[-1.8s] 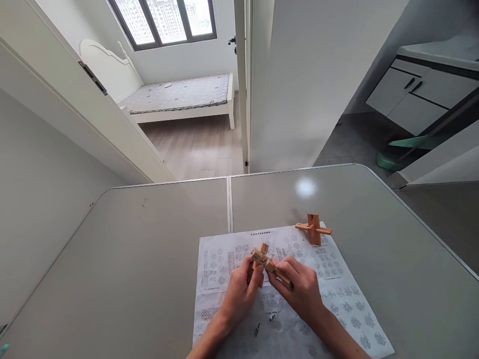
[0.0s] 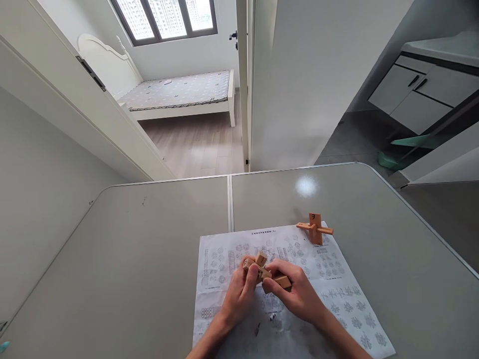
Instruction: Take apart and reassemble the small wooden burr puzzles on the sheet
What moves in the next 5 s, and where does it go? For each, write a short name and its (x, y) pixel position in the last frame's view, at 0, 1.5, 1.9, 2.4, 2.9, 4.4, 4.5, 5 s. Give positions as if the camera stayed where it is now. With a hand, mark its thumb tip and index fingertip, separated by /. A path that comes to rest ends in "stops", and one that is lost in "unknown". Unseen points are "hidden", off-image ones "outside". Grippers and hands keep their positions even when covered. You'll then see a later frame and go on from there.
small pale wooden burr puzzle: (258, 267) (258, 269) (262, 266) (262, 266) (241, 255) (255, 260) (257, 262) (260, 262)
pale notched wooden puzzle piece: (277, 283) (277, 282) (279, 279) (278, 278) (268, 261) (274, 258) stops
left hand: (255, 265)/(261, 272) (263, 271)/(266, 275) (259, 269)/(272, 263) (261, 269)/(273, 259) (233, 248)/(246, 251) (247, 257)/(252, 248) (251, 260)/(254, 249) (258, 267)/(258, 254)
right hand: (266, 278)/(266, 282) (263, 280)/(271, 290) (267, 274)/(263, 273) (266, 275)/(259, 265) (278, 256)/(268, 261) (276, 257)/(269, 261) (276, 258)/(273, 263) (274, 263)/(275, 267)

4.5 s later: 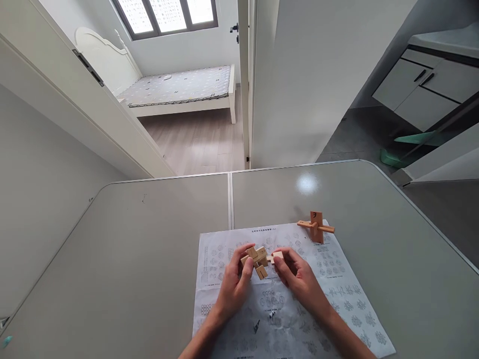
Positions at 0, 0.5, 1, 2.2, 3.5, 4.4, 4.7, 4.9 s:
small pale wooden burr puzzle: (257, 260) (260, 261) (264, 266) (262, 265) (283, 244) (294, 233) stops
left hand: (251, 258)/(255, 247) (258, 265)/(258, 252) (272, 287)/(263, 252) (269, 284)/(260, 250) (256, 265)/(256, 245) (255, 261)/(260, 260) (242, 247)/(248, 246) (224, 233)/(228, 235)
right hand: (276, 256)/(273, 261) (274, 261)/(275, 265) (272, 264)/(277, 273) (278, 263)/(272, 263) (288, 249)/(290, 272) (292, 240)/(287, 254) (281, 252)/(283, 268) (279, 253)/(281, 266)

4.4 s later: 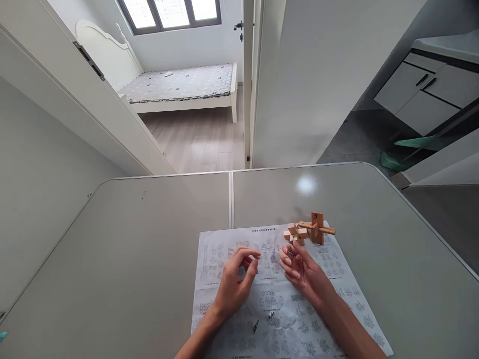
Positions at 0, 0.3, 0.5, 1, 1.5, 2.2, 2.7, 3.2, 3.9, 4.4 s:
left hand: (256, 261)/(261, 260) (243, 246)/(248, 246) (224, 232)/(228, 234) (202, 219)/(206, 219) (212, 223)/(215, 225) stops
right hand: (293, 240)/(287, 254) (281, 252)/(283, 268) (280, 253)/(281, 267) (276, 252)/(278, 263) stops

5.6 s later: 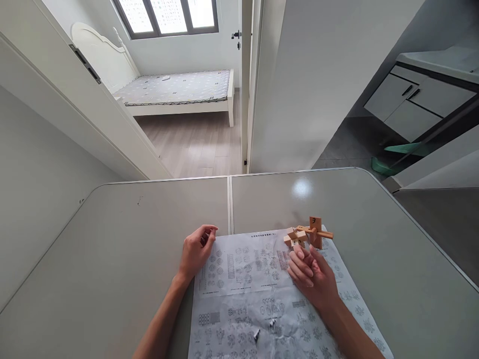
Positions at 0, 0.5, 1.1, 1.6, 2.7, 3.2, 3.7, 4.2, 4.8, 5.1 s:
small pale wooden burr puzzle: (295, 238) (296, 234) (294, 229) stops
brown wooden slat with closed slot: (316, 232) (316, 232) (315, 230) (315, 230) (315, 223) (319, 226) (321, 228) (326, 231) (290, 254) (277, 266)
brown notched wooden slat with dark mark: (316, 224) (316, 224) (316, 222) (316, 222) (316, 217) (319, 219) (322, 221) (322, 223) (281, 248) (269, 263)
brown notched wooden slat: hidden hidden hidden hidden hidden hidden hidden hidden (296, 245) (284, 267)
left hand: (215, 231)/(217, 233) (215, 232)/(217, 233) (215, 232)/(218, 233) (215, 232)/(217, 233) (215, 232)/(217, 234) (215, 232)/(217, 233) (215, 232)/(217, 234) (215, 232)/(217, 234) (216, 234)/(219, 235) (258, 292)/(252, 246)
right hand: (308, 245)/(306, 261) (324, 240)/(314, 248) (323, 240)/(322, 249) (325, 239)/(317, 240) (325, 241)/(318, 232) (322, 237)/(318, 233) (318, 238)/(322, 238) (313, 239)/(309, 247) (280, 267)/(278, 272) (274, 276)/(272, 281)

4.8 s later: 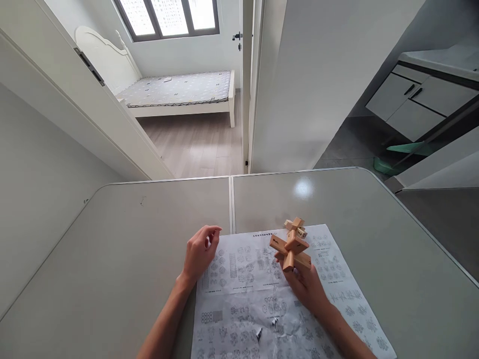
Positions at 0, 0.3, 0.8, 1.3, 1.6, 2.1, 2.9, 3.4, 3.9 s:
brown wooden slat with closed slot: (292, 253) (279, 265) (275, 286) (268, 276) (273, 279) (273, 280) (272, 271) stops
brown notched wooden slat with dark mark: (283, 247) (271, 262) (266, 285) (259, 279) (263, 281) (261, 278) (261, 265) stops
brown notched wooden slat: (298, 244) (286, 266) (283, 288) (275, 278) (280, 279) (278, 282) (277, 269) stops
left hand: (219, 233)/(221, 234) (261, 289)/(254, 245) (286, 334)/(267, 254) (277, 307)/(258, 251) (282, 312)/(266, 254) (284, 319)/(268, 253) (281, 307)/(264, 272) (281, 301)/(265, 270) (283, 306)/(265, 270)
right hand: (282, 266)/(280, 271) (276, 275)/(274, 279) (270, 286)/(266, 293) (289, 278)/(272, 275) (280, 267)/(277, 277) (284, 274)/(284, 280) (282, 273)/(279, 283) (282, 266)/(280, 277) (279, 268)/(278, 276)

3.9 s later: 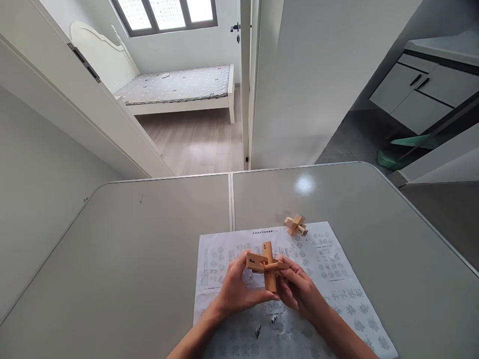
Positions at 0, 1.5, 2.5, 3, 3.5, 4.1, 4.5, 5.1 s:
brown wooden slat with closed slot: (269, 267) (280, 266) (274, 279) (282, 283) (292, 291) (293, 295) (290, 293) (299, 286)
brown notched wooden slat with dark mark: (259, 262) (267, 261) (261, 276) (262, 276) (268, 282) (269, 285) (267, 283) (258, 275)
brown notched wooden slat: (275, 266) (226, 238) (220, 240) stops
left hand: (282, 303)/(263, 267) (224, 240)/(227, 238) (256, 276)/(255, 280) (255, 272)/(252, 279) (257, 276)/(255, 284) (260, 278)/(258, 286) (258, 277)/(256, 285) (252, 271)/(250, 277)
right hand: (278, 265)/(277, 273) (286, 259)/(284, 268) (282, 278)/(268, 256) (285, 283)/(274, 274) (295, 280)/(288, 282) (296, 277)/(293, 287) (293, 278)/(290, 288) (293, 266)/(290, 277)

